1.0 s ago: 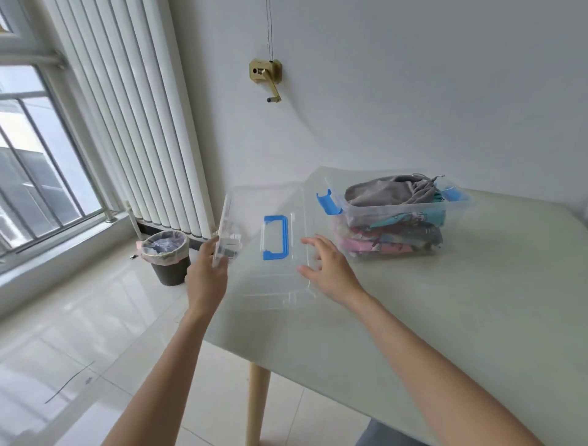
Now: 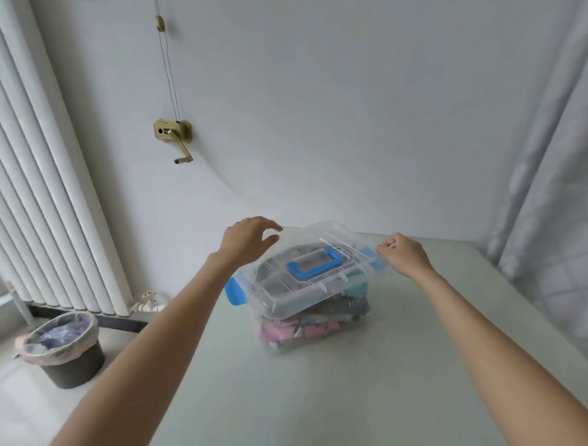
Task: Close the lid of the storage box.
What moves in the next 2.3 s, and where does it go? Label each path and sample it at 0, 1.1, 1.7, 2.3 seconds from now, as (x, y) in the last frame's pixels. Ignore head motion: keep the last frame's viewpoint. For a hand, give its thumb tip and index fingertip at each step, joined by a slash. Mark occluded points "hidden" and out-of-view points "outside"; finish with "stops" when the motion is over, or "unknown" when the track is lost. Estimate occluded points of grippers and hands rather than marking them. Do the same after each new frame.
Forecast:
clear plastic lid with blue handle: (308, 264) (299, 268) (316, 262) (340, 259)
clear storage box filled with clothes: (311, 308) (303, 314) (316, 305) (338, 302)
left hand: (279, 233)/(281, 227) (341, 305)/(330, 268) (360, 286)/(348, 258) (284, 260)/(258, 251)
right hand: (378, 248)/(386, 256) (366, 266)/(387, 257) (390, 268)/(391, 275) (308, 273)/(313, 253)

